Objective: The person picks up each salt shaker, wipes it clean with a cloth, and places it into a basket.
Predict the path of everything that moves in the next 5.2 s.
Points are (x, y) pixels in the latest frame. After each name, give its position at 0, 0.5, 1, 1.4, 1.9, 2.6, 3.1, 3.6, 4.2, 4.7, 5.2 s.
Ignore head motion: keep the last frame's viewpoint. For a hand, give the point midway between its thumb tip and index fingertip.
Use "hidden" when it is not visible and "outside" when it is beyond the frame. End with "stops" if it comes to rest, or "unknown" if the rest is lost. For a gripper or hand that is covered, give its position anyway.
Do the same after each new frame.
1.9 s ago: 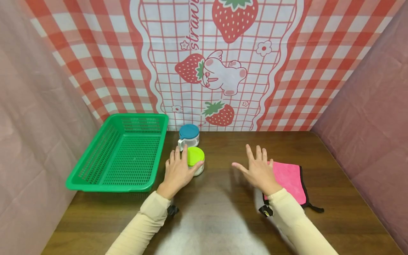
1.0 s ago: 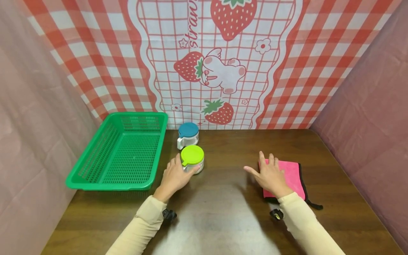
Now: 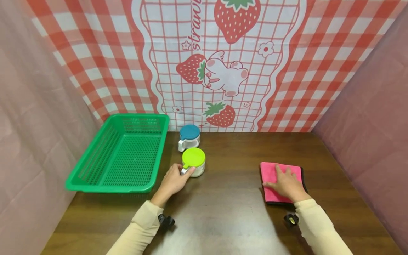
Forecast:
pink cloth with black trim: (282, 182) (282, 182) (282, 182) (282, 182) (282, 182) (282, 181) (282, 180) (280, 181) (274, 182) (270, 182) (264, 180)
right hand: (273, 174) (274, 177) (274, 178) (274, 178) (275, 178) (282, 178) (285, 176) (282, 173) (275, 171) (272, 170) (265, 167)

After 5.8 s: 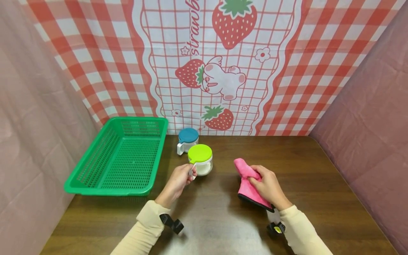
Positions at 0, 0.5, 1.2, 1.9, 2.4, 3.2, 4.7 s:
pink cloth with black trim: (251, 184) (240, 184) (231, 184) (224, 187) (222, 188) (223, 192) (220, 187)
left hand: (199, 168) (201, 167) (203, 167) (206, 170) stops
right hand: (252, 173) (240, 168) (231, 168) (226, 169) (223, 173) (221, 177) (225, 169)

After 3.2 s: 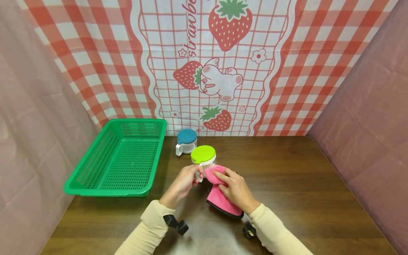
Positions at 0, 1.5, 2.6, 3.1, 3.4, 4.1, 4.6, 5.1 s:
green-lidded salt shaker: (203, 159) (205, 160) (204, 165) (206, 167) (205, 168) (207, 170) stops
pink cloth with black trim: (221, 191) (218, 187) (225, 183) (227, 183) (227, 183) (228, 184) stops
left hand: (204, 169) (205, 171) (201, 177) (199, 178) (197, 179) (197, 180) (200, 180) (203, 180)
right hand: (219, 177) (223, 169) (227, 166) (227, 165) (228, 166) (227, 166) (230, 166) (231, 166)

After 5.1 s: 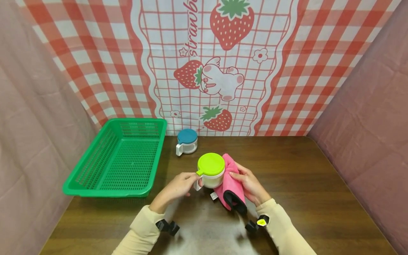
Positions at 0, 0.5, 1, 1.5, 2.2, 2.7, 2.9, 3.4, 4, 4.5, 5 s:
green-lidded salt shaker: (211, 169) (209, 169) (206, 167) (206, 166) (205, 162) (203, 160) (202, 161) (205, 163) (203, 164) (205, 167) (205, 168)
pink cloth with black trim: (231, 184) (229, 184) (225, 184) (223, 185) (218, 190) (218, 192) (221, 194) (221, 190) (220, 188) (225, 186) (226, 185)
left hand: (204, 180) (200, 179) (197, 176) (198, 176) (200, 173) (197, 171) (197, 172) (198, 174) (198, 176) stops
right hand: (232, 167) (231, 167) (228, 167) (227, 168) (221, 176) (217, 182) (219, 181) (227, 170) (225, 168) (228, 166) (229, 165)

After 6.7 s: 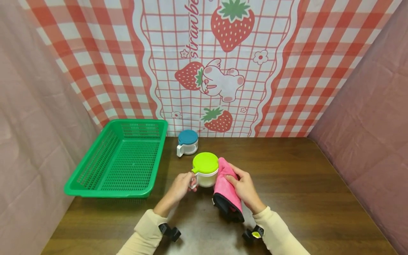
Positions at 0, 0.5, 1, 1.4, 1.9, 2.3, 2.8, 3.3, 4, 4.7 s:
green-lidded salt shaker: (206, 169) (209, 173) (212, 175) (211, 175) (210, 175) (209, 175) (210, 177) (209, 178) (211, 184) (214, 189)
pink cloth with black trim: (226, 188) (232, 186) (234, 188) (232, 189) (231, 189) (232, 189) (235, 188) (237, 186) stops
left hand: (198, 179) (195, 183) (198, 183) (197, 180) (196, 180) (196, 181) (195, 184) stops

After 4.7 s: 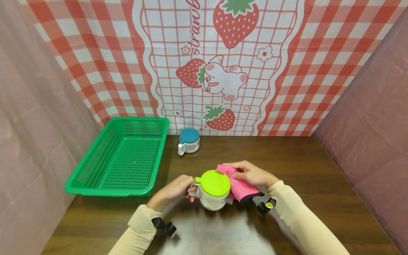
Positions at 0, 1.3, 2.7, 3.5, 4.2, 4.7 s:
green-lidded salt shaker: (215, 189) (217, 196) (214, 191) (217, 201) (221, 205) (223, 203)
left hand: (196, 186) (199, 190) (195, 187) (199, 192) (202, 195) (205, 193)
right hand: (228, 170) (229, 175) (232, 173) (223, 177) (220, 181) (218, 184)

